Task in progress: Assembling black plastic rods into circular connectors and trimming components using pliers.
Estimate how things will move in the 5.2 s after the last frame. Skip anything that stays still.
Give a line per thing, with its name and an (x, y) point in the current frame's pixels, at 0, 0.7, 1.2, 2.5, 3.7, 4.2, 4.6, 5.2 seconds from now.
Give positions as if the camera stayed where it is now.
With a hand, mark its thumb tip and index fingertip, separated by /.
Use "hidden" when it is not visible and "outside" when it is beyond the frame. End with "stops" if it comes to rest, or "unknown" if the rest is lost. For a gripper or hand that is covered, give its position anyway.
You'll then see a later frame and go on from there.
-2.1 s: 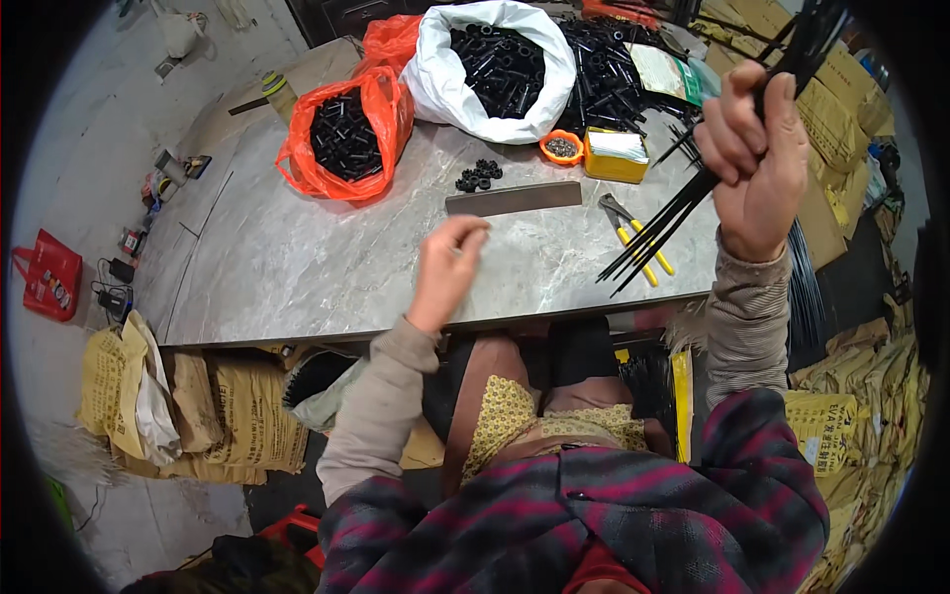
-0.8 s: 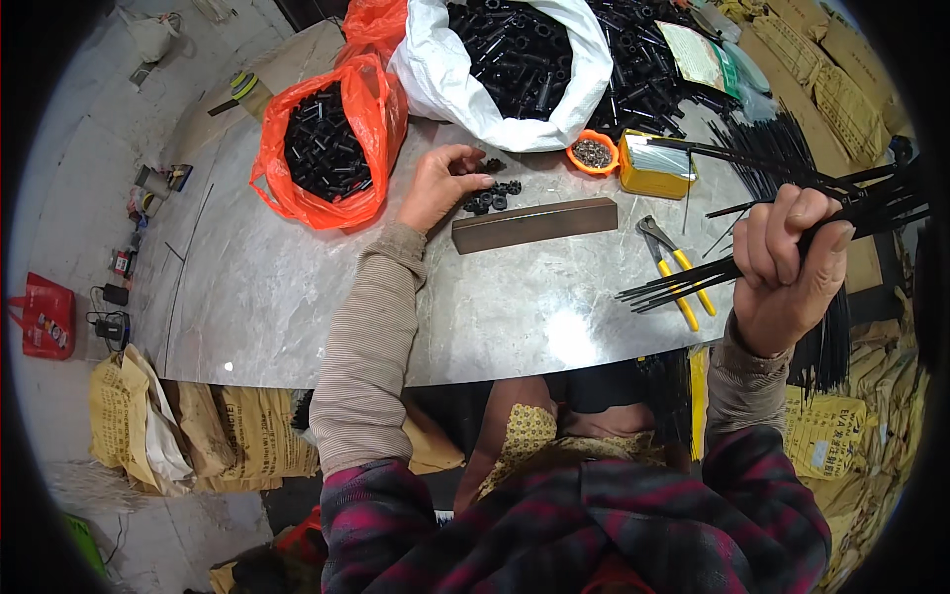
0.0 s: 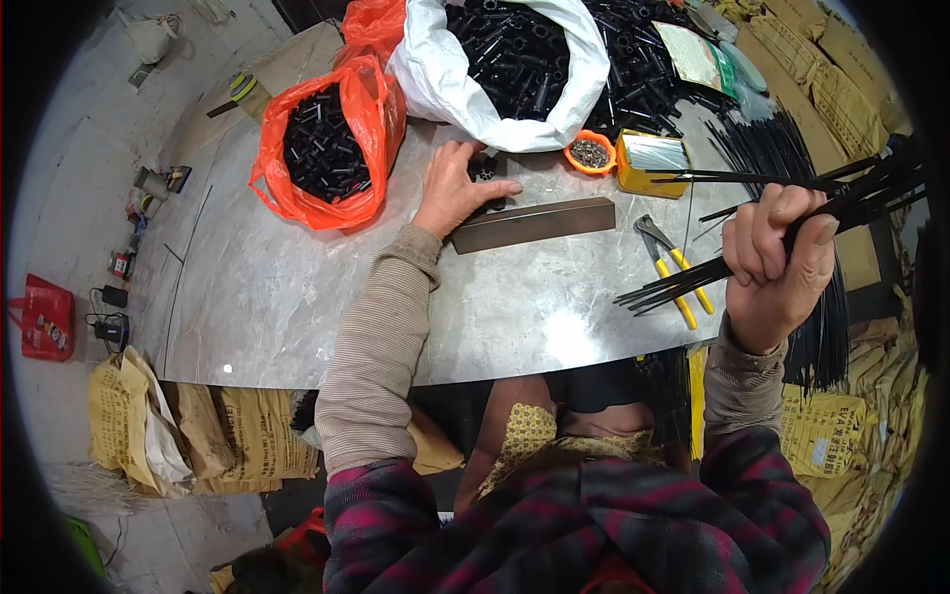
bundle of long black rods: (804, 232) (803, 232) (803, 230) (828, 240) (819, 274) (704, 205) (755, 229) (766, 234)
small heap of black ring connectors: (484, 181) (488, 179) (483, 179) (490, 177) (508, 232) (508, 232) (508, 232) (504, 179)
left hand: (510, 188)/(483, 148) (498, 194)/(475, 145) (491, 185)/(465, 142) (478, 200)/(468, 180) (685, 393)/(697, 364) (638, 297)/(648, 283) (550, 222)/(545, 213) (520, 193)/(521, 172)

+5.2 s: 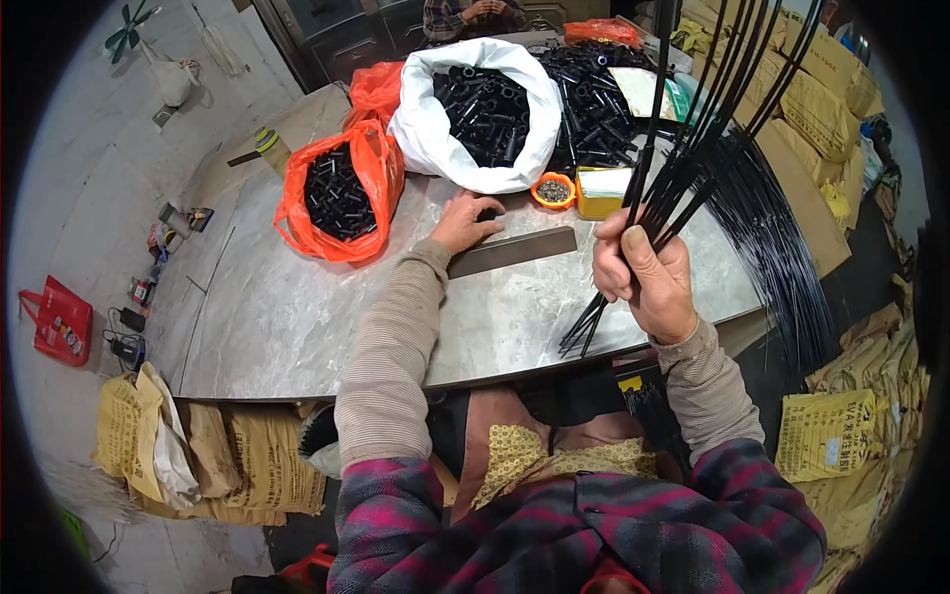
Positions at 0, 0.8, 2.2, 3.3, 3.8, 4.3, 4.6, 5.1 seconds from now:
bundle of long black rods: (661, 208) (650, 204) (639, 300) (582, 313) (594, 320) (589, 326) (594, 328) (620, 327)
small heap of black ring connectors: (484, 215) (437, 241) stops
left hand: (502, 230)/(502, 213) (449, 243)/(448, 228) (614, 421)/(624, 404) (562, 392)/(578, 393) (569, 393)/(582, 399) (560, 392)/(575, 400) (558, 395)/(576, 403) (560, 402)/(577, 410)
right hand: (637, 227)/(602, 231) (608, 209)/(581, 208) (655, 274)/(591, 234) (622, 297)/(614, 298) (613, 303)/(612, 296) (613, 305)/(605, 308) (605, 306)/(601, 306) (606, 328)/(586, 330)

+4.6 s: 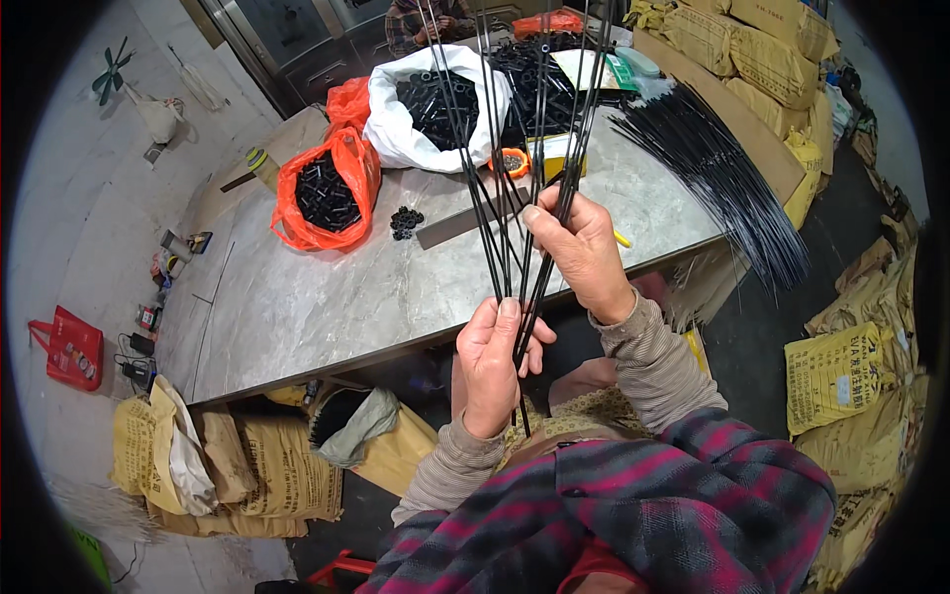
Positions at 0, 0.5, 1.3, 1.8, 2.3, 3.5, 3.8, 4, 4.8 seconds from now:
bundle of long black rods: (527, 238) (544, 229) (784, 215) (798, 198) (746, 167) (507, 255) (538, 263) (520, 246) (503, 266)
single long black rod: hidden (485, 210) (603, 110) (687, 227) hidden hidden hidden hidden hidden
left hand: (509, 302)/(530, 312) (509, 304)/(531, 316) (607, 109)/(612, 129) (692, 211)/(694, 228) (670, 199)/(675, 231) (526, 317)/(539, 306) (535, 330)/(543, 327) (535, 333)/(542, 330) (529, 342)/(536, 338)
right hand: (529, 215)/(528, 219) (525, 223)/(514, 233) (782, 200)/(762, 194) (793, 196)/(775, 195) (742, 164)/(720, 162) (536, 211)/(458, 245) (524, 182)/(470, 220) (503, 168)/(469, 198) (499, 219)/(492, 203)

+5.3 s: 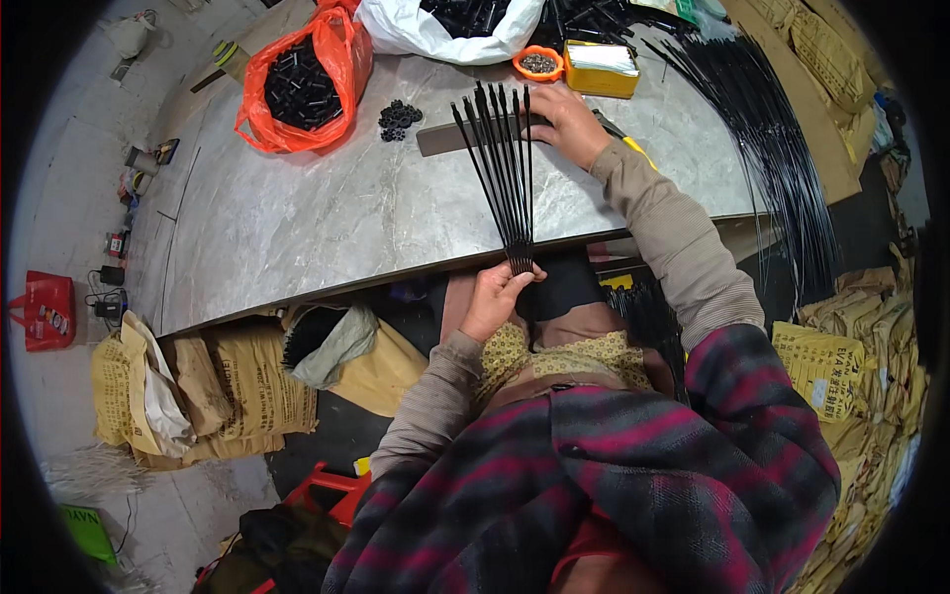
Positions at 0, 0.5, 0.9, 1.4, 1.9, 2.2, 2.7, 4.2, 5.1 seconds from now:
bundle of long black rods: (508, 190) (519, 201) (516, 208) (515, 201) (514, 203) (513, 208) (527, 187) (518, 200) (509, 189)
left hand: (528, 276)/(537, 273) (527, 276)/(537, 271) (518, 286)/(514, 280) (522, 191)/(532, 161) (529, 176)/(544, 152) (532, 187)/(544, 170) (511, 235)/(528, 230) (491, 246)/(514, 230) (506, 235)/(519, 223)
right hand: (526, 134)/(519, 111) (518, 260)/(508, 228) (506, 263)/(506, 249) (506, 264)/(509, 246) (507, 271)/(509, 250) (506, 270)/(509, 247) (531, 186)/(523, 171) (480, 153)/(498, 138) (508, 168)/(494, 158)

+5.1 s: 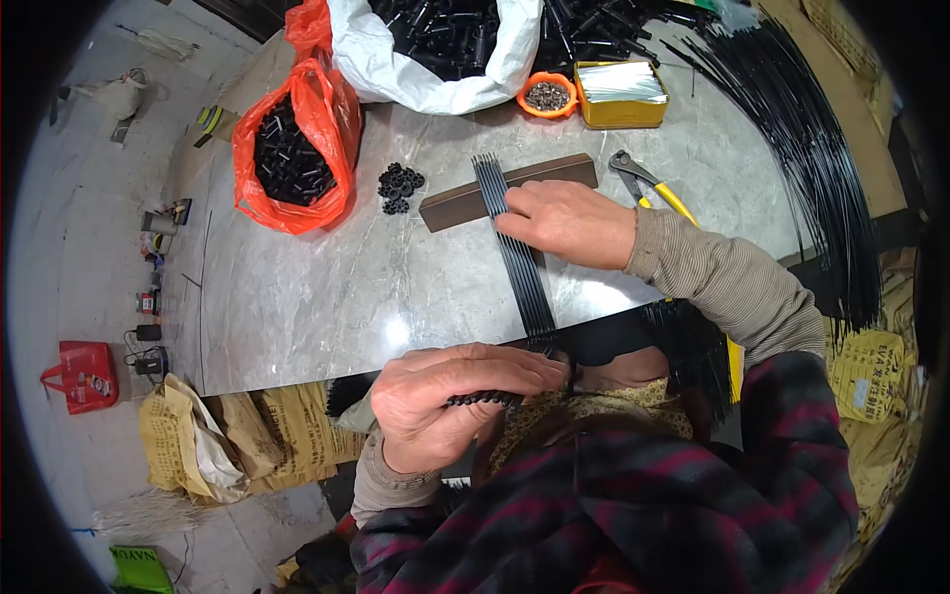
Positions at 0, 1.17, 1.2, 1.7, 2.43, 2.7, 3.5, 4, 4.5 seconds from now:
bundle of long black rods: (527, 290) (510, 277) (509, 273) (529, 271) (521, 270) (517, 272) (519, 273) (513, 268) (544, 276)
left hand: (516, 395)/(531, 378) (528, 371)/(551, 352) (528, 371)/(550, 352) (520, 364)/(541, 346) (531, 373)/(546, 350) (528, 372)/(547, 350) (532, 374)/(547, 351) (532, 366)/(549, 346) (495, 356)/(511, 354)
right hand: (529, 237)/(512, 226) (572, 79)/(575, 76) (581, 72)/(584, 69) (617, 57)/(620, 55) (588, 64)/(589, 60) (584, 67)/(585, 63) (583, 69)/(583, 67) (540, 177)/(532, 156) (518, 196)/(505, 176)

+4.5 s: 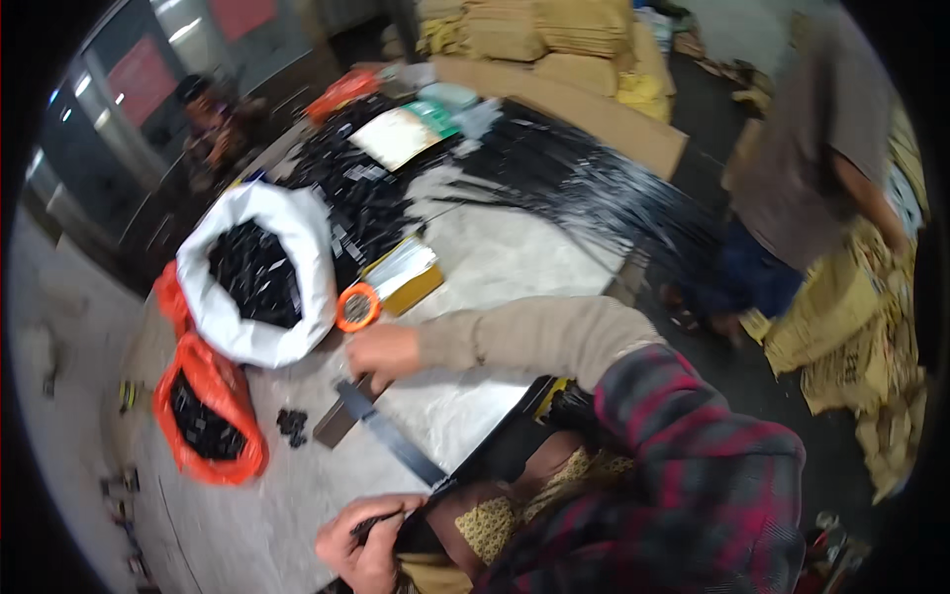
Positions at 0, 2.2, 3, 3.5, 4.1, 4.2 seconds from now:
bundle of long black rods: (398, 443) (405, 490) (406, 494) (409, 496) stops
short thin silver wire: hidden (393, 443) (377, 452) (371, 463) (365, 466) (365, 468)
left hand: (394, 506)/(404, 500) (387, 464)/(385, 441) (385, 464)/(381, 441) (390, 465)/(391, 448) (396, 466)/(394, 444) (399, 467)/(397, 446)
right hand: (384, 385)/(368, 374) (416, 436)/(402, 436) (401, 454)/(393, 448) (399, 459)/(374, 456) (390, 464)/(362, 460) (391, 465)/(364, 461)

